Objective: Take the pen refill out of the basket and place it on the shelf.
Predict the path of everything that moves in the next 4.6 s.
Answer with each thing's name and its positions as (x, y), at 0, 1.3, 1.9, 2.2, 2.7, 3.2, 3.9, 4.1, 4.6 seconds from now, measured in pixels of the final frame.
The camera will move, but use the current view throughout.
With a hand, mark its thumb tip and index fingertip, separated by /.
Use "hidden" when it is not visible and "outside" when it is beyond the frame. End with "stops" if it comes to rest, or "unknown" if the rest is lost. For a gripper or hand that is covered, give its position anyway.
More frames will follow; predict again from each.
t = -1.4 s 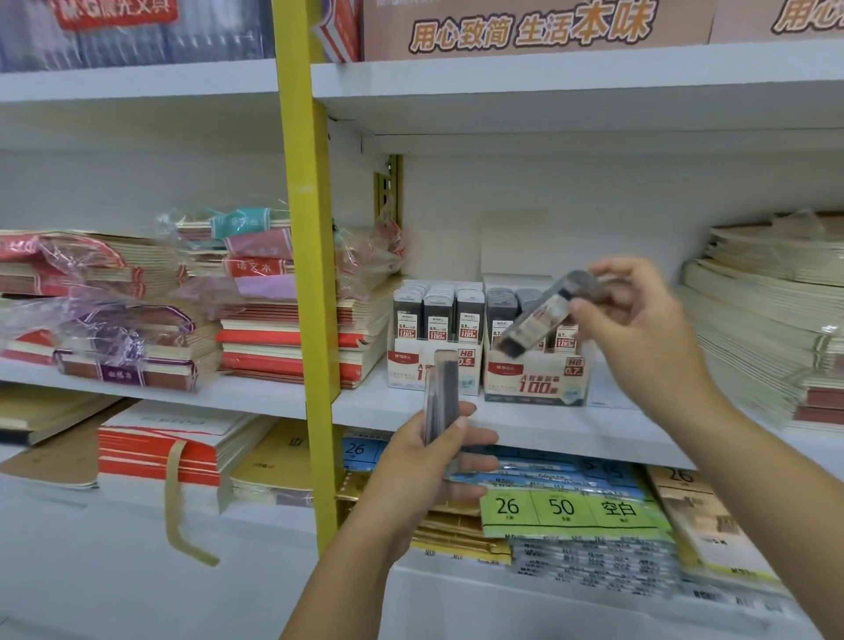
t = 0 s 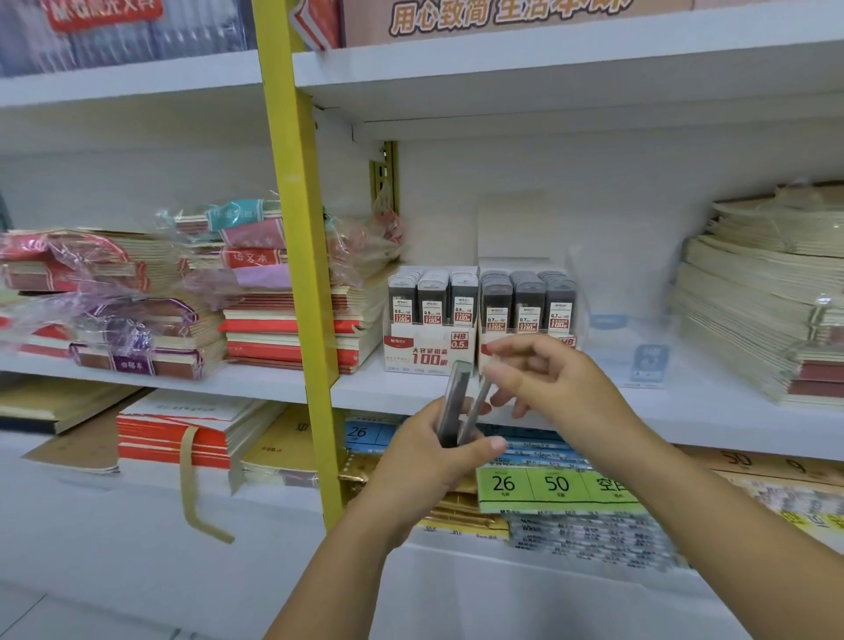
dark-capped refill case: (475, 406) (502, 284) (487, 304) (487, 304) (487, 304) hidden hidden hidden hidden
dark-capped refill case: (452, 402) (429, 375) (435, 383) (464, 395) (491, 409) (502, 310) (500, 318) stops
left hand: (507, 434)/(495, 415) (449, 392)/(452, 375) (462, 403)/(443, 362) (469, 422)/(463, 381) (475, 370)/(480, 350) (498, 397)/(470, 339) (438, 627)/(432, 582) outside outside
right hand: (489, 363)/(484, 347) (517, 266)/(518, 243) (479, 325)/(467, 304) (495, 380)/(496, 349) (489, 407)/(467, 327) (507, 299)/(504, 267) (555, 535)/(545, 519) outside outside

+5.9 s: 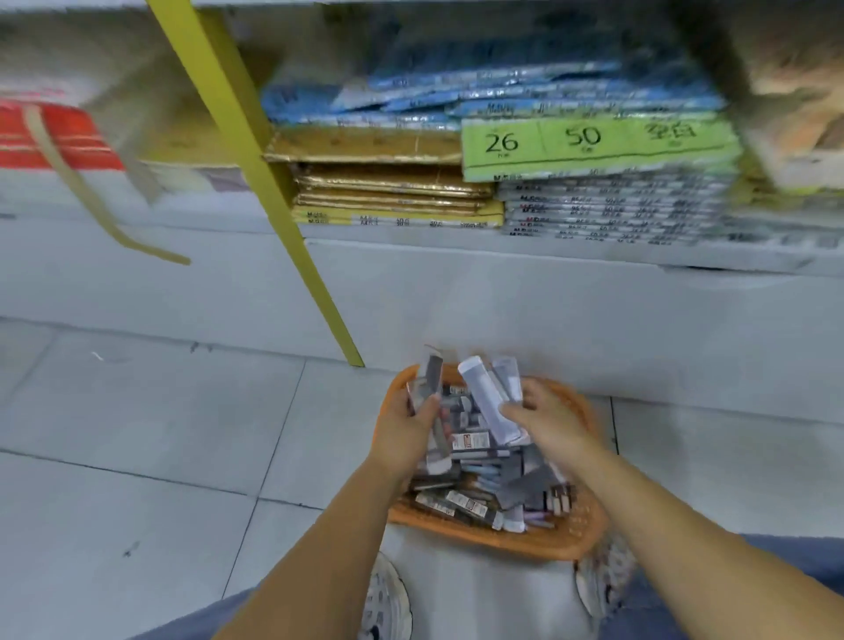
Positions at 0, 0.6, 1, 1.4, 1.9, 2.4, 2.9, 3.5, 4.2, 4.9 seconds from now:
dark-capped refill case: (508, 383) (539, 67) outside outside outside hidden outside stops
white-capped refill case: (485, 399) (468, 45) outside outside outside outside outside outside outside outside
dark-capped refill case: (431, 396) outside outside outside outside outside outside outside outside outside
left hand: (434, 395)/(434, 396) (510, 8)/outside outside outside outside outside outside outside outside outside
right hand: (500, 402)/(500, 385) (550, 10)/outside outside outside outside unknown

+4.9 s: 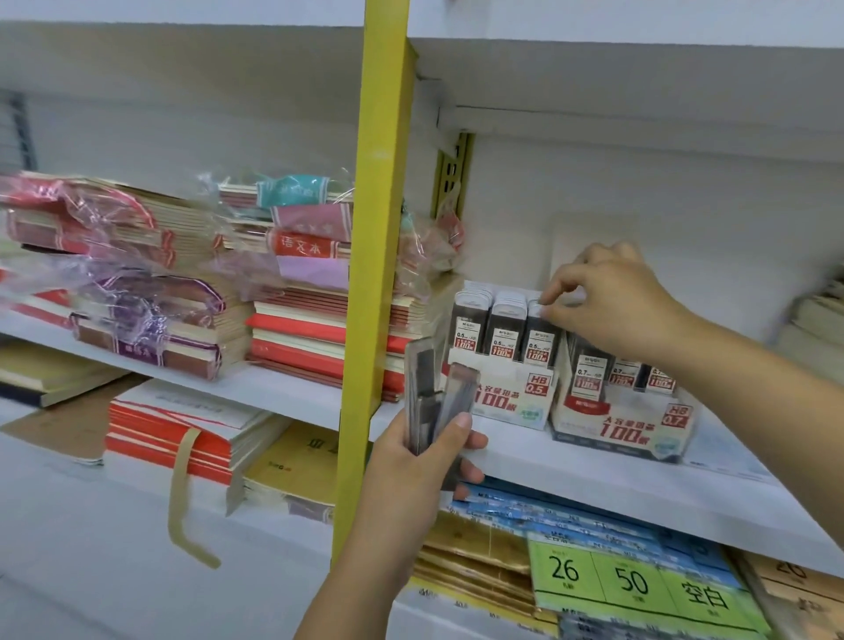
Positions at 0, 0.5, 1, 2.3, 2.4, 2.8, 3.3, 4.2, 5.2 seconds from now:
white-capped refill case: (455, 406) (518, 441) (546, 464) (543, 341) stops
white-capped refill case: (427, 420) (489, 454) (463, 468) (469, 476) (492, 490) (568, 516) (560, 535) (464, 337) (476, 336)
dark-capped refill case: (421, 385) (489, 414) (450, 422) (462, 409) (481, 422) (506, 483) (437, 465) (407, 408) (503, 498)
left hand: (461, 415)/(464, 409) (544, 461)/(534, 448) (507, 462)/(498, 461) (488, 441)/(492, 436) (511, 461)/(517, 456) (533, 524)/(530, 514) (508, 508)/(486, 488) (419, 423)/(427, 444) (474, 474)/(466, 455)
right hand: (535, 299)/(536, 299) (526, 421)/(533, 405) (586, 485)/(584, 446) (553, 353)/(532, 340) (522, 432)/(510, 412) (592, 478)/(580, 468) (575, 545)/(572, 499) (464, 311)/(460, 290) (522, 505)/(518, 481)

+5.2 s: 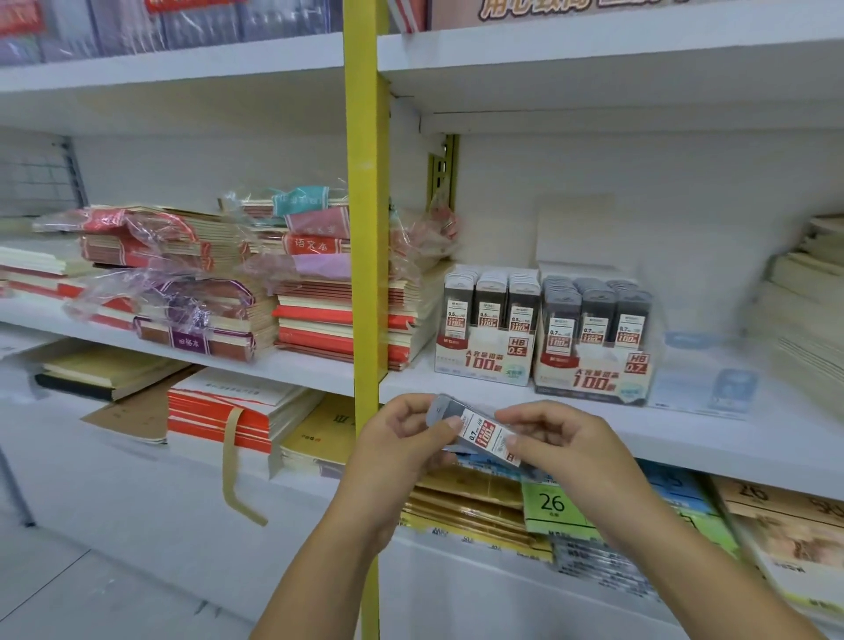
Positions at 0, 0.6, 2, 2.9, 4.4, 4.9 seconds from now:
dark-capped refill case: (483, 434) (636, 274) hidden hidden hidden hidden
left hand: (459, 417)/(454, 404) (541, 398)/(528, 342) outside outside outside outside
right hand: (499, 439)/(492, 417) (635, 276)/(670, 221) outside outside outside outside

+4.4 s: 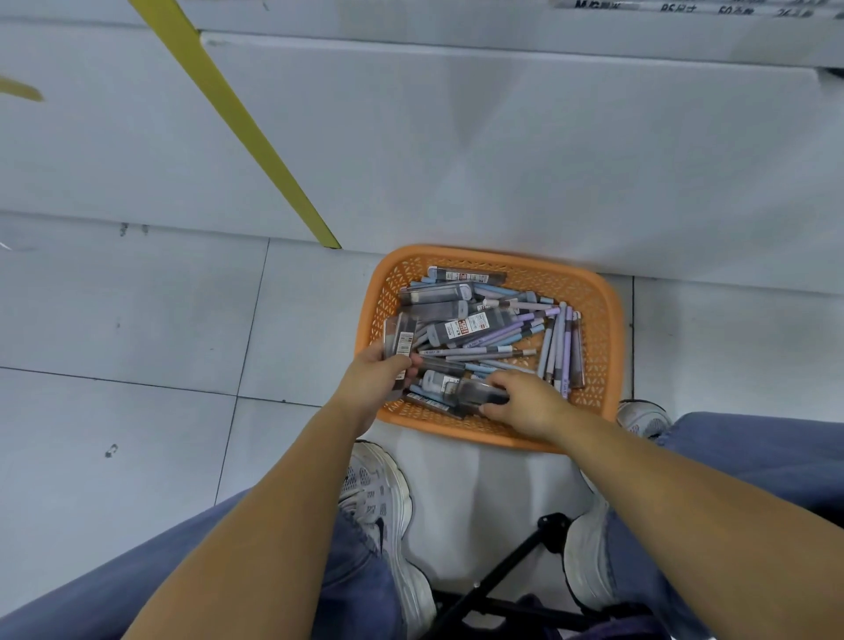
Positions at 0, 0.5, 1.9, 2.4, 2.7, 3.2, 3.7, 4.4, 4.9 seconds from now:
white-capped refill case: (464, 391) (502, 360) hidden hidden hidden hidden hidden hidden hidden
left hand: (407, 360)/(416, 355) (446, 373)/(439, 360) unknown
right hand: (478, 408)/(480, 390) (500, 358)/(502, 362) unknown

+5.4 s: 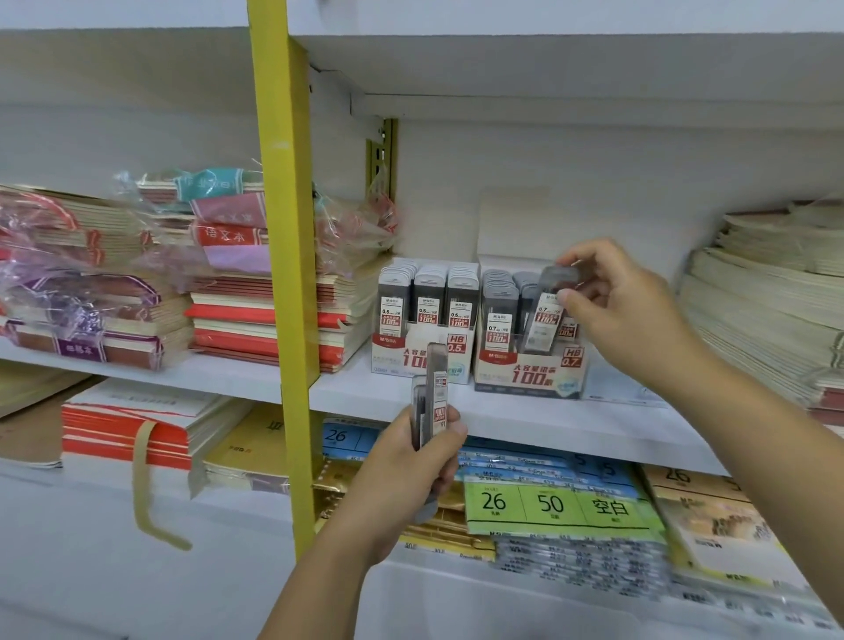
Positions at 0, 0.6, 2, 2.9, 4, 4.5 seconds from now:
white-capped refill case: (437, 396) (503, 434) (385, 310) stops
dark-capped refill case: (421, 412) (449, 449) (333, 404) (454, 447) (499, 321) (504, 326)
clear refill case: hidden hidden (311, 384) (383, 428) (424, 418) (476, 452)
left hand: (463, 422)/(462, 426) (493, 443)/(498, 430) (343, 384)/(349, 366) (425, 431)/(425, 428) (432, 416)/(441, 408) (476, 470)/(494, 448)
right hand: (558, 290)/(554, 265) (519, 399)/(514, 348) (389, 299)/(379, 269) (488, 440)/(469, 409) (504, 313)/(495, 275) (492, 429)/(503, 410)

